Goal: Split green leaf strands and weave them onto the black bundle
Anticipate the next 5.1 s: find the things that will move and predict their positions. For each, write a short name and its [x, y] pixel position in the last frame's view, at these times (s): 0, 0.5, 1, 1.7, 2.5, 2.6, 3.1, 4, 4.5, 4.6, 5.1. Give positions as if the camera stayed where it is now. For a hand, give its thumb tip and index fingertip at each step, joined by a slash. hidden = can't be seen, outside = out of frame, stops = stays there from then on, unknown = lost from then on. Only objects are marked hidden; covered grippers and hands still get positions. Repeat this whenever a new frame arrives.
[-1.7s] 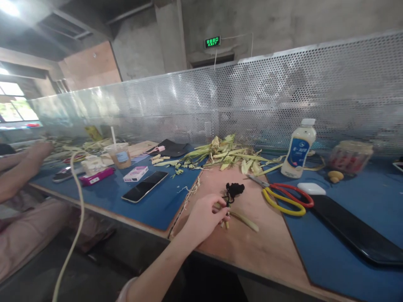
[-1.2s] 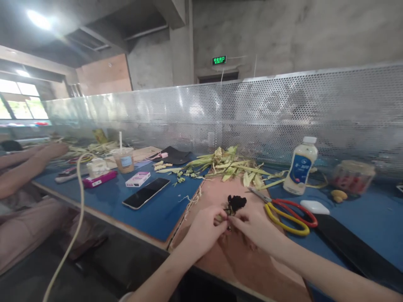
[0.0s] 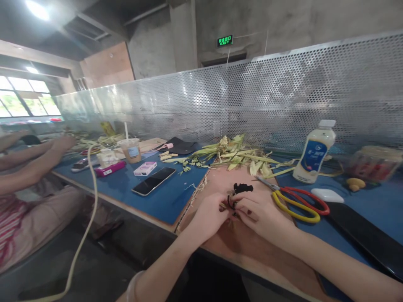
left hand: [230, 213]/[233, 211] [235, 212]/[235, 208] [235, 212]/[234, 211] [233, 214]/[236, 212] [234, 212]/[231, 195] [235, 213]/[235, 202] [233, 212]/[238, 210] [231, 217]/[235, 210] stops
right hand: [241, 212]/[238, 217] [241, 210]/[239, 218] [240, 208]/[237, 212] [242, 211]/[232, 209] [244, 205]/[242, 210] [245, 206]/[241, 209] [246, 206]/[241, 211] [246, 208]/[240, 208] stops

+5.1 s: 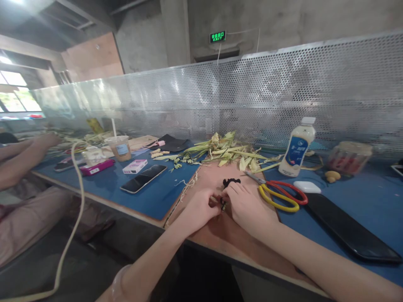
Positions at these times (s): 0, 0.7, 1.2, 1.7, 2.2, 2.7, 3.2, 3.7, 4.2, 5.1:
left hand: [218, 210]/[223, 205] [218, 208]/[223, 201] [218, 207]/[223, 202] [219, 206]/[222, 202] [217, 207]/[222, 203] [218, 205]/[222, 206] [217, 202]/[220, 204] [214, 196]/[214, 197] [212, 195]/[212, 196] unknown
right hand: [235, 200]/[228, 200] [236, 204]/[229, 202] [234, 200]/[229, 202] [235, 203]/[229, 203] [233, 201]/[227, 203] [232, 202]/[227, 203] [233, 201]/[228, 201] [234, 200]/[229, 202] [235, 205]/[232, 208] [234, 212]/[234, 217]

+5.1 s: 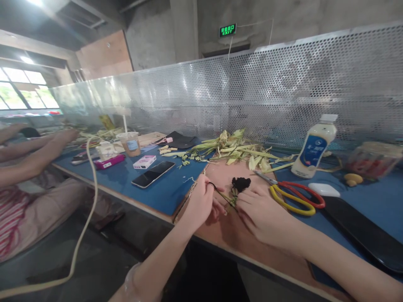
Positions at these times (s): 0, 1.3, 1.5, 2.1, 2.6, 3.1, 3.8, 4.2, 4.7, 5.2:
woven green leaf piece with black cord: [232, 200] [237, 190] [237, 189] [240, 194] [240, 198] [238, 201] [235, 202] [236, 206] stops
right hand: [244, 212]/[244, 217] [250, 185]/[249, 192] [251, 185]/[249, 191] [250, 186]/[248, 192] [251, 191]/[252, 195] [249, 194]/[248, 198] [249, 193]/[247, 196] [245, 200]/[240, 202] [246, 198]/[240, 194] [241, 199]/[236, 199]

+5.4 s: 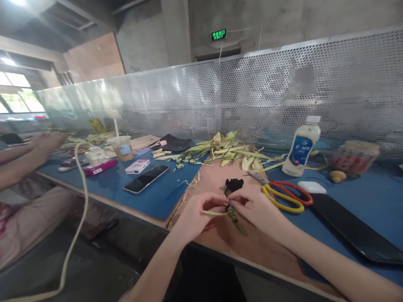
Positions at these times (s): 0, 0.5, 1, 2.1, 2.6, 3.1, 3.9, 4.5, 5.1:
woven green leaf piece with black cord: [231, 212] [229, 213] [219, 215] [225, 219] [226, 223] [226, 220] [228, 219] [230, 220] [231, 221]
left hand: [227, 209]/[228, 204] [223, 206]/[224, 206] [219, 202]/[218, 205] [227, 207]/[229, 208] [228, 210]/[230, 207] [225, 207]/[229, 204] [223, 206]/[227, 205] [224, 204]/[223, 205] [223, 205]/[223, 206]
right hand: [233, 202]/[228, 202] [232, 203]/[227, 204] [235, 204]/[227, 208] [231, 207]/[228, 207] [232, 202]/[227, 197] [233, 205]/[228, 205] [230, 208]/[226, 209] [232, 205]/[230, 208] [232, 206]/[234, 217]

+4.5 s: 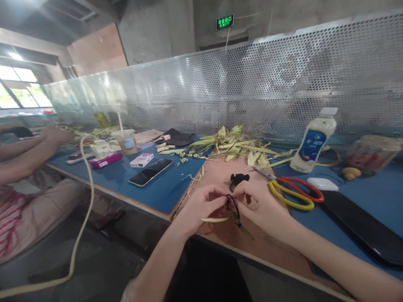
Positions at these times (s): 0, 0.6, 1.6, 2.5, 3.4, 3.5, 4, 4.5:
left hand: [230, 199]/[229, 200] [229, 200]/[229, 201] [228, 200]/[235, 191] [228, 202]/[231, 203] [229, 206]/[230, 208] [229, 206]/[230, 209] [229, 204]/[230, 202] [233, 207]/[237, 201]
right hand: [239, 201]/[236, 203] [238, 201]/[240, 212] [236, 199]/[235, 208] [236, 198]/[236, 205] [238, 206]/[241, 211] [238, 206]/[241, 211] [234, 202]/[239, 209] [235, 202]/[236, 209]

